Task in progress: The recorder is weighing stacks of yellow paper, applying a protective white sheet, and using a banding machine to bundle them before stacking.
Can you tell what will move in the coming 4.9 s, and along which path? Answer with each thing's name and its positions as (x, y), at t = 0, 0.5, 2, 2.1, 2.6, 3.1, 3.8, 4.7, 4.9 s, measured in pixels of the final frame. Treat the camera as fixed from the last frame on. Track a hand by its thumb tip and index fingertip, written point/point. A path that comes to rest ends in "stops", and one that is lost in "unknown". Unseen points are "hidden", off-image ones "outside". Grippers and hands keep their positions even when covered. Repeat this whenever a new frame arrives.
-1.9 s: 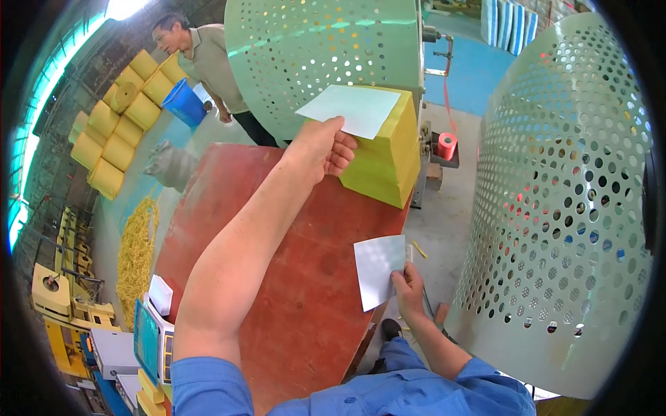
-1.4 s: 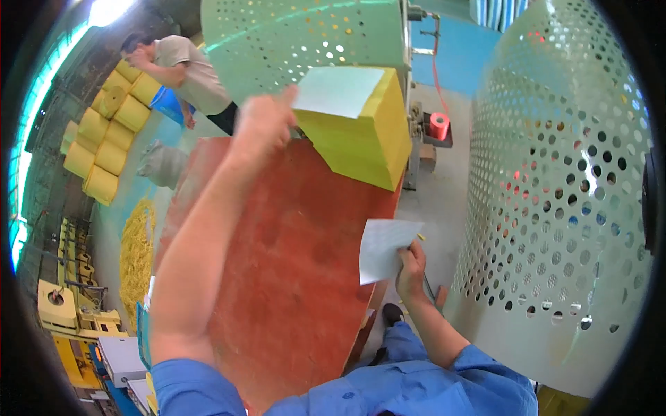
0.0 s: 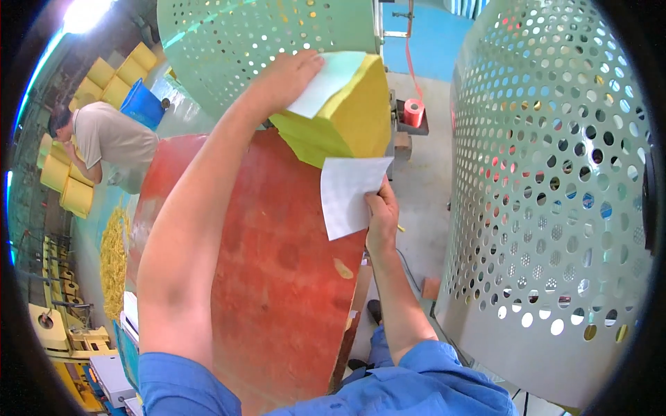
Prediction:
stack of yellow paper: (335, 116) (351, 214) (270, 405) (271, 406) stops
white paper sheet: (327, 81) (321, 216) (214, 412) (215, 414) (217, 414) (218, 412) (219, 411) (224, 408) (219, 410)
white paper sheet: (351, 193) (371, 304) (319, 383) (320, 379) (319, 384) (294, 383) (288, 374) hidden hidden
left hand: (322, 60)/(319, 58) (331, 162)/(346, 126) outside/(236, 412) outside/(236, 413) outside/(233, 409) outside/(236, 407) outside/(237, 407) outside/(236, 404) outside/(234, 405)
right hand: (370, 196)/(368, 173) (389, 285)/(378, 278) (331, 388)/(317, 379) (330, 385)/(314, 370) (326, 382)/(308, 375) (303, 396)/(299, 380) (289, 386)/(291, 370) (311, 377)/(301, 367) (304, 383)/(294, 370)

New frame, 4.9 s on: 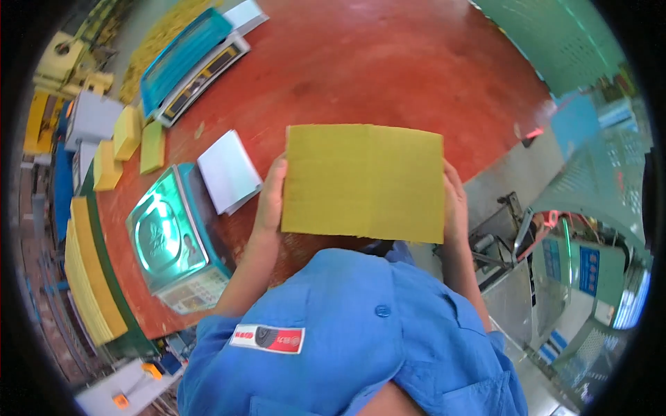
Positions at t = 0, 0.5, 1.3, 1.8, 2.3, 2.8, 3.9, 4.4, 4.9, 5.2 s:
stack of yellow paper: (364, 183) (361, 177) (488, 326) (515, 336) (514, 338) (538, 323) (537, 321) (538, 317) (512, 331) (509, 335)
left hand: (282, 161)/(306, 151) (276, 157)/(306, 151) (478, 290)/(485, 288) (523, 316)/(519, 311) (518, 314)/(516, 310) (545, 300)/(542, 299) (543, 307)/(541, 304) (545, 304)/(542, 298) (511, 317)/(505, 315) (511, 296)/(505, 298)
right hand: (441, 173)/(431, 159) (438, 170)/(430, 154) (505, 345)/(511, 330) (522, 352)/(525, 342) (522, 356)/(525, 344) (545, 342)/(546, 329) (539, 336)/(540, 326) (542, 330)/(542, 320) (518, 346)/(517, 340) (516, 356)/(515, 351)

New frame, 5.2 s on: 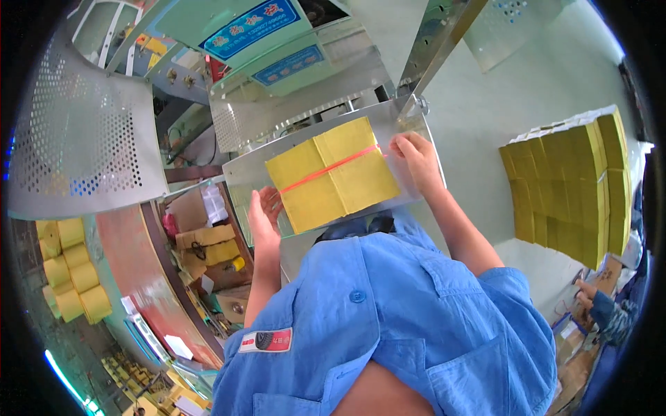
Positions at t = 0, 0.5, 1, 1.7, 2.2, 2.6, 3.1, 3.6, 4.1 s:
stack of yellow paper: (332, 174) (326, 177) (310, 162) (337, 148) (324, 154) stops
white paper sheet: hidden hidden (254, 185) (294, 175) (295, 172) (300, 168) (296, 171) (294, 171) (273, 176)
left hand: (253, 193)/(271, 188) (267, 173)/(287, 166) (231, 174)/(243, 150) (239, 175)/(244, 158) (283, 171)/(287, 160) (297, 163)/(301, 153) (287, 160)/(288, 157) (294, 166)/(293, 170) (282, 171)/(278, 165)
right hand: (400, 141)/(393, 142) (380, 155)/(369, 146) (377, 141)/(370, 127) (400, 130)/(389, 120) (345, 114)/(344, 96) (347, 112)/(348, 97) (346, 114)/(346, 99) (346, 114)/(346, 100) (345, 110)/(341, 85)

